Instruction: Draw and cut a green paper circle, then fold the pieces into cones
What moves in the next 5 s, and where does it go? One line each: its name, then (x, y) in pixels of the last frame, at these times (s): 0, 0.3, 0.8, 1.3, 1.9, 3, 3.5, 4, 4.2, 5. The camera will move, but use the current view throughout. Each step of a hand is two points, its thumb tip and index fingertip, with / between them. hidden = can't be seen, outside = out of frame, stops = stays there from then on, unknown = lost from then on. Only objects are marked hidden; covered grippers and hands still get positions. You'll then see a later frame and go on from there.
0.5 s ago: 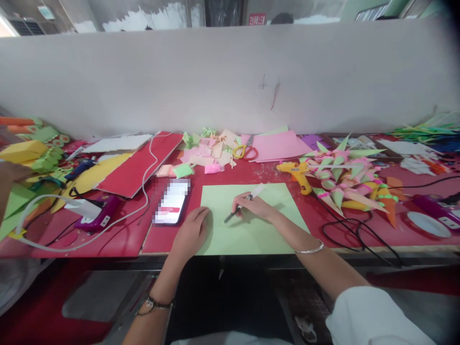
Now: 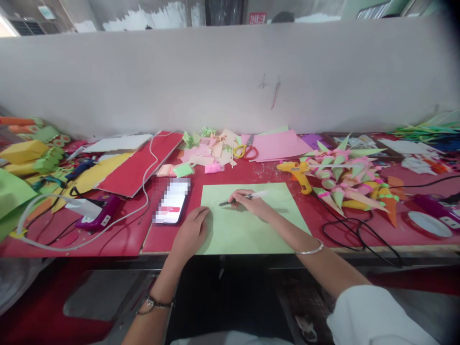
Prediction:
black and white pen: (242, 198) (241, 208) (241, 206) (243, 197) (248, 193) (246, 196) (262, 217) (257, 222) (258, 223) (252, 189)
left hand: (204, 221)/(212, 210) (204, 220)/(212, 210) (205, 220)/(211, 211) (204, 221)/(212, 211) (204, 222)/(212, 210) (204, 221)/(212, 211) (205, 222)/(213, 213) (223, 229)/(211, 212) (226, 230)/(206, 206) (227, 227)/(208, 201)
right hand: (232, 197)/(230, 206) (229, 207)/(230, 218) (230, 205)/(229, 215) (234, 193)/(230, 201) (238, 188)/(233, 194) (236, 192)/(232, 197) (255, 220)/(250, 212) (251, 226)/(252, 217) (252, 226)/(251, 217) (240, 183)/(236, 190)

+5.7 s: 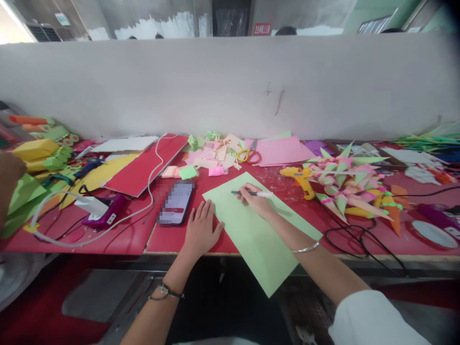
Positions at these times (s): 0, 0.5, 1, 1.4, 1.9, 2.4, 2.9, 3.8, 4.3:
black and white pen: (252, 194) (251, 194) (249, 198) (247, 199) (250, 194) (252, 192) (248, 197) (251, 210) (252, 211)
right hand: (239, 189)/(240, 194) (239, 189)/(238, 195) (237, 195)/(238, 206) (235, 197)/(235, 206) (237, 190)/(235, 194) (239, 187)/(235, 193) (236, 195)/(233, 204) (239, 208)/(250, 225) (239, 211)/(251, 226)

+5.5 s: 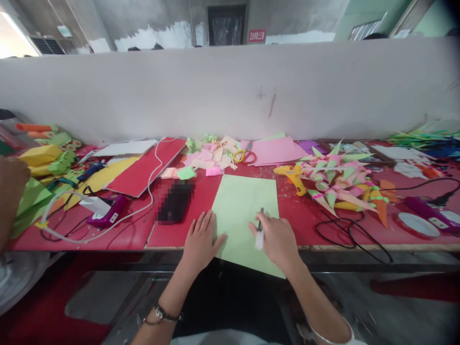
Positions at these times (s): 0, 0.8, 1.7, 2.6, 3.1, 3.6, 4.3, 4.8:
black and white pen: (260, 228) (246, 190) (245, 193) (240, 205) (240, 207) (241, 207) (277, 209) (267, 223)
left hand: (224, 235)/(216, 214) (220, 233)/(213, 208) (214, 228)/(211, 207) (204, 222)/(211, 209) (204, 222)/(211, 210) (204, 222)/(211, 209) (205, 222)/(208, 209) (219, 237)/(209, 219)
right hand: (253, 224)/(256, 221) (235, 187)/(233, 190) (235, 190)/(231, 196) (230, 203)/(230, 214) (230, 204)/(233, 218) (230, 208)/(234, 220) (268, 210)/(266, 204) (259, 218)/(262, 217)

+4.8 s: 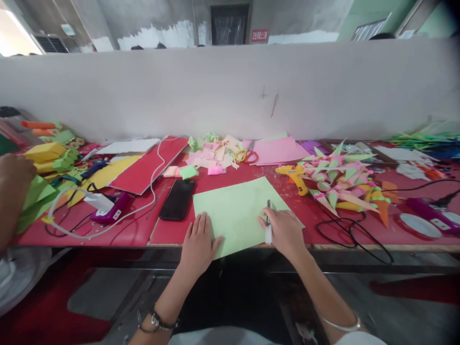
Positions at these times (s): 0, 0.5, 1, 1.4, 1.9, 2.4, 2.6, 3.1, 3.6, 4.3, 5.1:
light green paper sheet: (243, 214) (248, 210) (256, 216) stops
black and white pen: (268, 221) (277, 223) (281, 187) (252, 188) (250, 189) (249, 190) (248, 192) (250, 189) (250, 207) stops
left hand: (220, 235)/(210, 217) (217, 221)/(213, 203) (220, 219)/(215, 199) (219, 217)/(215, 197) (212, 212)/(213, 199) stops
right hand: (260, 217)/(263, 216) (265, 225)/(272, 214) (273, 176)/(260, 184) (245, 184)/(242, 187) (242, 186)/(240, 191) (241, 185)/(238, 191) (239, 189)/(237, 196) (242, 185)/(238, 194) (239, 201)/(246, 214) (242, 205)/(248, 219) (244, 204)/(247, 218)

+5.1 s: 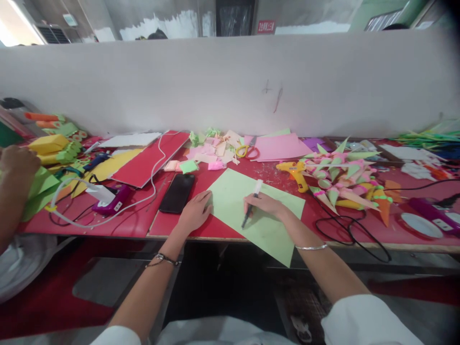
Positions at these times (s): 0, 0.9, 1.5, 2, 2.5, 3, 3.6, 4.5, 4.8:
black and white pen: (252, 203) (257, 193) (255, 198) (253, 201) (253, 196) (249, 187) (247, 185) (244, 194) (248, 185)
right hand: (243, 199)/(245, 213) (242, 199)/(247, 199) (241, 198)/(241, 204) (241, 202)/(246, 212) (238, 195)/(239, 205) (235, 185)/(235, 193) (234, 184)/(232, 191) (232, 195)/(235, 204) (235, 181)/(234, 186)

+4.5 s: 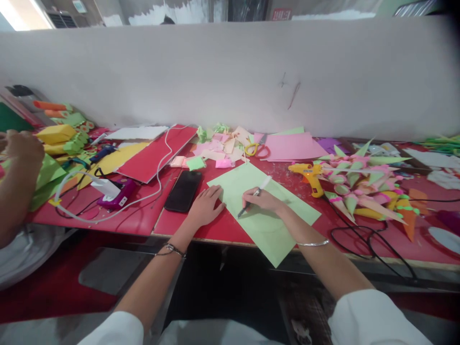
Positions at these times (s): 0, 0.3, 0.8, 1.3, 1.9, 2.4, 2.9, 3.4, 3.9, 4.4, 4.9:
black and white pen: (254, 196) (258, 186) (259, 183) (256, 187) (254, 188) (254, 195) (254, 196) (255, 194) (256, 195) (256, 196) (256, 198)
right hand: (241, 196)/(244, 206) (245, 182)/(243, 187) (246, 179)/(246, 183) (243, 183)/(241, 188) (241, 186)/(240, 192) (241, 197)/(243, 206) (242, 196)/(242, 205) (243, 195)/(244, 206) (243, 196)/(245, 208) (244, 193)/(248, 208) (244, 198)/(252, 212)

